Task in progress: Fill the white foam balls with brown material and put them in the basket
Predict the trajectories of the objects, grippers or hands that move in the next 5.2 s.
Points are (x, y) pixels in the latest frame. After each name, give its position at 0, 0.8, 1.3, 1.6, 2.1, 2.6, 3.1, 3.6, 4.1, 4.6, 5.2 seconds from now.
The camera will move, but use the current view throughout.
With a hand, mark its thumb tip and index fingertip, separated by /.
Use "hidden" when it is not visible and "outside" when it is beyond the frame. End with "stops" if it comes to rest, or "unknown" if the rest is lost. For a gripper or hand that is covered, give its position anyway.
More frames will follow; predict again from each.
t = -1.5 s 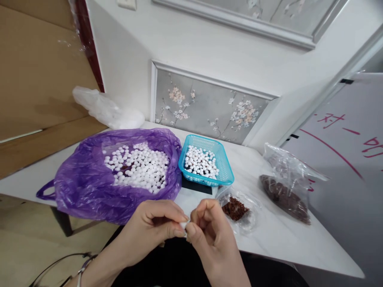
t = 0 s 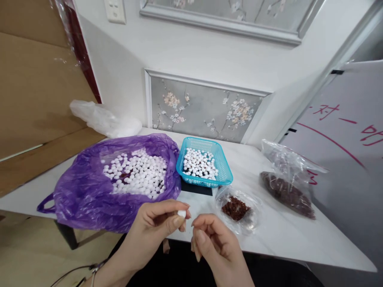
white foam ball: (182, 214) (195, 184) hidden hidden hidden hidden hidden hidden hidden hidden hidden
white foam ball: hidden hidden hidden hidden hidden (159, 173) (205, 209) (205, 217) (200, 220) (199, 223) (198, 225)
left hand: (184, 217)/(187, 213) (195, 187)/(199, 180) (192, 152)/(191, 147) (145, 160)/(149, 158) (150, 189)/(156, 189) (161, 176)/(160, 172) (206, 208)/(209, 206) (205, 217)/(209, 216) (200, 219)/(205, 217) (198, 224)/(201, 217) (200, 228)/(200, 222)
right hand: (198, 228)/(192, 230) (214, 240)/(204, 243) unknown

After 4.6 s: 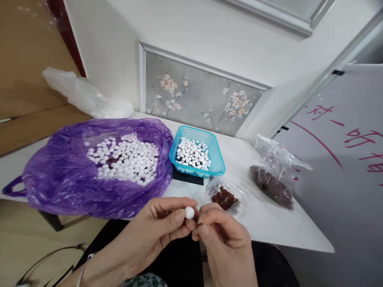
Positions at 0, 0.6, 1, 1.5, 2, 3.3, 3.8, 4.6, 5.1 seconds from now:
white foam ball: (190, 213) (189, 215) (189, 213) (189, 213) (189, 215) (181, 197) hidden hidden hidden
white foam ball: hidden hidden hidden hidden hidden hidden hidden (150, 170) (180, 192)
left hand: (188, 214)/(191, 207) (190, 218)/(191, 212) (191, 216)/(193, 214) (192, 215)/(194, 211) (190, 217)/(194, 215) (184, 204)/(180, 197) (181, 142)/(183, 133) (150, 170)/(155, 169) (181, 186)/(185, 195)
right hand: (199, 223)/(202, 225) (198, 219)/(200, 221) (201, 218)/(199, 227) (199, 217)/(199, 227) (197, 213)/(196, 225) unknown

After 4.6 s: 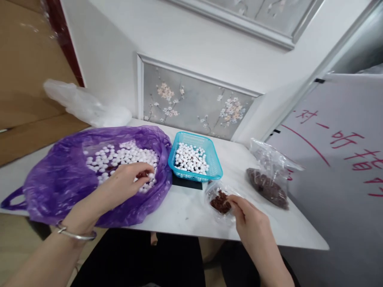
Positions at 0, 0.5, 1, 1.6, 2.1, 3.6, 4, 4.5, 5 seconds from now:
white foam ball: (151, 176) (182, 197) (200, 206) (206, 211) (199, 217) (191, 210) (190, 213) hidden hidden
left hand: (151, 177)/(156, 176) (182, 192)/(186, 200) (201, 199)/(203, 208) (208, 209)/(208, 210) (203, 217)/(202, 217) (197, 219)/(193, 209) (195, 215)/(194, 213) (184, 165)/(182, 149) (135, 178)/(141, 180)
right hand: (235, 202)/(227, 199) (222, 201)/(216, 207) (232, 195)/(228, 197) (223, 215)/(221, 218) (215, 221)/(210, 230) (225, 217)/(219, 213) (212, 224)/(205, 219) unknown

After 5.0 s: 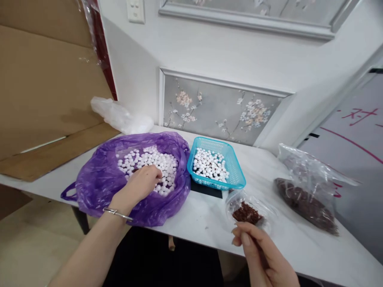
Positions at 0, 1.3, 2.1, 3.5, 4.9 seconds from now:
white foam ball: hidden (185, 185) (211, 211) (211, 225) (209, 215)
left hand: (157, 179)/(161, 181) (183, 187)/(187, 179) (212, 224)/(215, 208) (214, 229)/(220, 229) (212, 227)/(216, 213)

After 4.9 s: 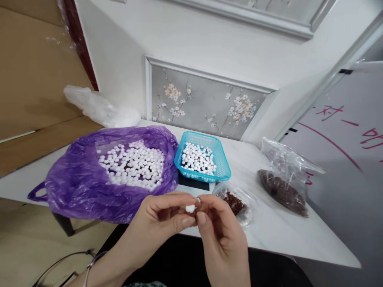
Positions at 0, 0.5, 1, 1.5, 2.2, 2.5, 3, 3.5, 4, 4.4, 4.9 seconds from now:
white foam ball: hidden hidden hidden hidden hidden hidden (178, 194) (195, 215) (193, 213) (193, 213) (187, 192)
small brown piece: hidden hidden hidden hidden hidden (230, 200) (235, 199) (205, 227) (200, 218) (196, 218) (187, 194)
left hand: (194, 221)/(197, 206) (196, 219)/(197, 208) (199, 218)/(199, 198) (197, 154)/(195, 141) (142, 182)/(147, 185) (146, 178)/(152, 182) (182, 185)/(182, 193) (197, 217)/(197, 207) (197, 216)/(197, 209) (197, 218)/(196, 214) (189, 194)/(189, 188)
right hand: (202, 210)/(196, 203) (203, 209)/(198, 201) (208, 210)/(204, 202) (244, 205)/(241, 198) (227, 207)/(221, 211) (236, 202)/(231, 199) (241, 199)/(238, 202) (213, 225)/(210, 230) (208, 219)/(202, 227) (205, 218)/(198, 222) (214, 208)/(208, 202)

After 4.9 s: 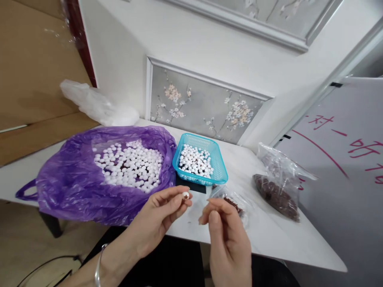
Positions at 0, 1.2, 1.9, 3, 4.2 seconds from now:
white foam ball: hidden hidden hidden (194, 191) (196, 203)
left hand: (188, 197)/(188, 191) (164, 155)/(169, 153) (154, 172)/(159, 173) (196, 193)/(196, 189) (197, 206)/(201, 202)
right hand: (213, 211)/(206, 206) (223, 207)/(220, 215) (231, 203)/(227, 204) (204, 201)/(203, 201) (200, 205)/(200, 209)

